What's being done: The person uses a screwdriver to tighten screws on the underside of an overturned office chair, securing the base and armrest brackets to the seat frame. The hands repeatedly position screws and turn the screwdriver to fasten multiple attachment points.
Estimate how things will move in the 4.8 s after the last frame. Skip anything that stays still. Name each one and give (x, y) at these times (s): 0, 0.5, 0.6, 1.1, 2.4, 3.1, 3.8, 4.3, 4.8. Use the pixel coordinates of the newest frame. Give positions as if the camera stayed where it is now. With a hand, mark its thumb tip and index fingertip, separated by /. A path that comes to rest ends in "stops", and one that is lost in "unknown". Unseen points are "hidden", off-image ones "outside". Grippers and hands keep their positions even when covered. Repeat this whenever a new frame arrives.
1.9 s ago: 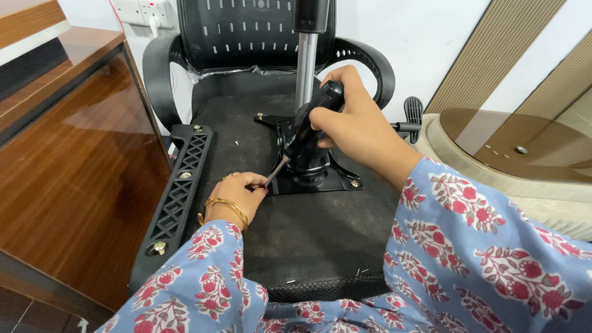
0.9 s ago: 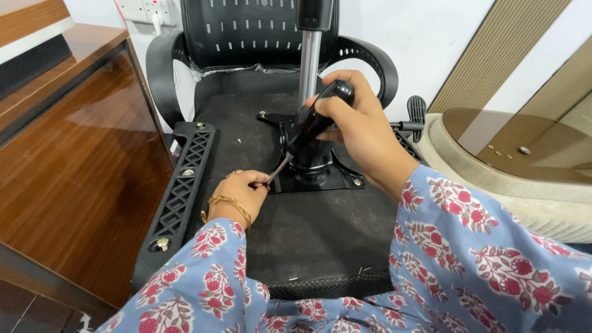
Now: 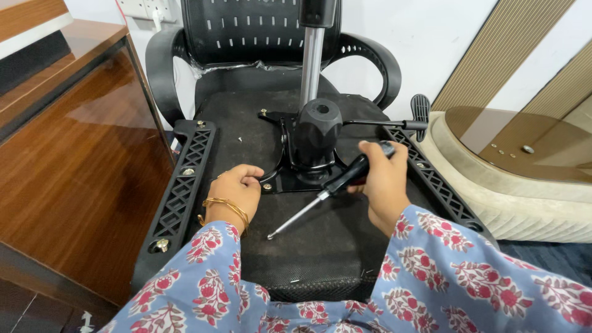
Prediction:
black-handled screwdriver: (344, 180) (331, 179) stops
left hand: (253, 181)/(259, 174) (262, 183)/(263, 176) (271, 183)/(261, 181) (268, 188)/(254, 181) (261, 181)/(261, 180) (267, 188)/(259, 181) (261, 184)/(261, 181) stops
right hand: (364, 144)/(377, 143) (352, 153)/(369, 154) stops

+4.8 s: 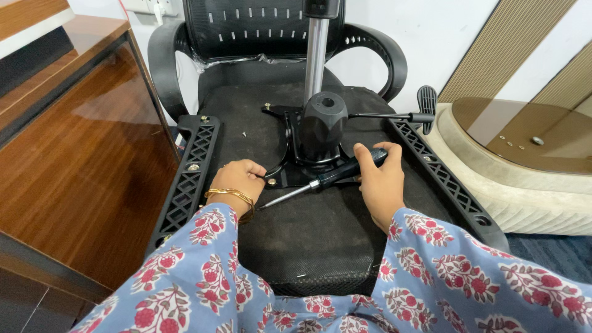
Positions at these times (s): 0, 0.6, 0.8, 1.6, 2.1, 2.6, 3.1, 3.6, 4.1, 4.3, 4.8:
black-handled screwdriver: (335, 174) (343, 163) (334, 136) (299, 118) (292, 116) (283, 108) (273, 104) (279, 110) (278, 111) (282, 114) (278, 110)
left hand: (265, 179)/(264, 173) (257, 177)/(262, 172) (257, 181)/(263, 172) (263, 173)/(264, 161) (304, 141)/(282, 124) (293, 129)/(280, 117) (288, 123)/(277, 116) (289, 132)/(273, 121) (292, 136)/(273, 117) (293, 138)/(275, 125) (290, 131)/(282, 117)
right hand: (357, 148)/(372, 149) (370, 128)/(384, 124) (351, 95)/(374, 80) (297, 82)/(320, 58) (281, 84)/(302, 52) (287, 85)/(287, 41) (263, 74)/(263, 44) (251, 83)/(281, 53) (265, 82)/(280, 48) (267, 83)/(289, 54) (282, 83)/(284, 47)

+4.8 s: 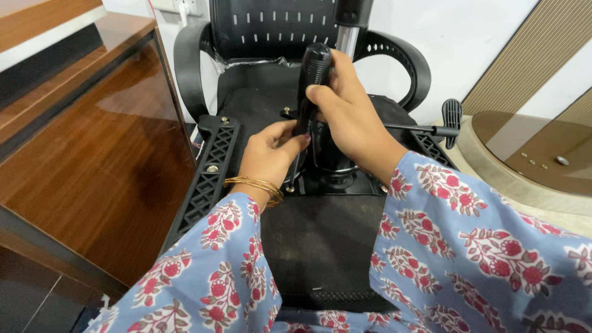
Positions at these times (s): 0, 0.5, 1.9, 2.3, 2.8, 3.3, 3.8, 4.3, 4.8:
left hand: (314, 138)/(305, 124) (307, 129)/(302, 122) (316, 139)/(294, 126) (312, 137)/(299, 127) (314, 149)/(296, 133) (308, 147)/(302, 145) (313, 137)/(306, 126) (303, 136)/(301, 126) (304, 144)/(303, 141)
right hand: (312, 90)/(314, 56) (305, 106)/(307, 71) (301, 119)/(316, 104) (308, 112)/(315, 84) (300, 124)/(303, 100) (305, 123)/(304, 98) (309, 121)/(318, 87) (302, 126)/(306, 100) (305, 133)/(305, 118)

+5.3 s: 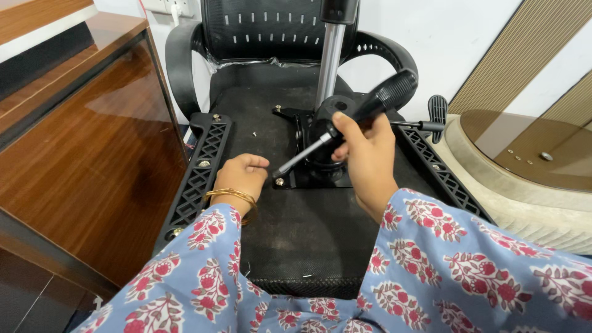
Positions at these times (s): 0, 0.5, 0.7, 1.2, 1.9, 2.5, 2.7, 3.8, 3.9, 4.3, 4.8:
black-handled screwdriver: (347, 123) (361, 159) (362, 160) stops
left hand: (263, 171)/(266, 165) (287, 188)/(274, 187) (285, 187)/(275, 187) (278, 179)/(270, 182) (280, 181)/(269, 182) (283, 179)/(279, 181) (281, 180)/(282, 181) (285, 182)/(279, 184) (284, 181)/(282, 183) (288, 180)/(277, 175) (287, 179)/(281, 177)
right hand: (339, 117)/(346, 119) (367, 146)/(368, 158) (363, 150)/(367, 161) (362, 151)/(367, 162) (362, 150)/(370, 163) stops

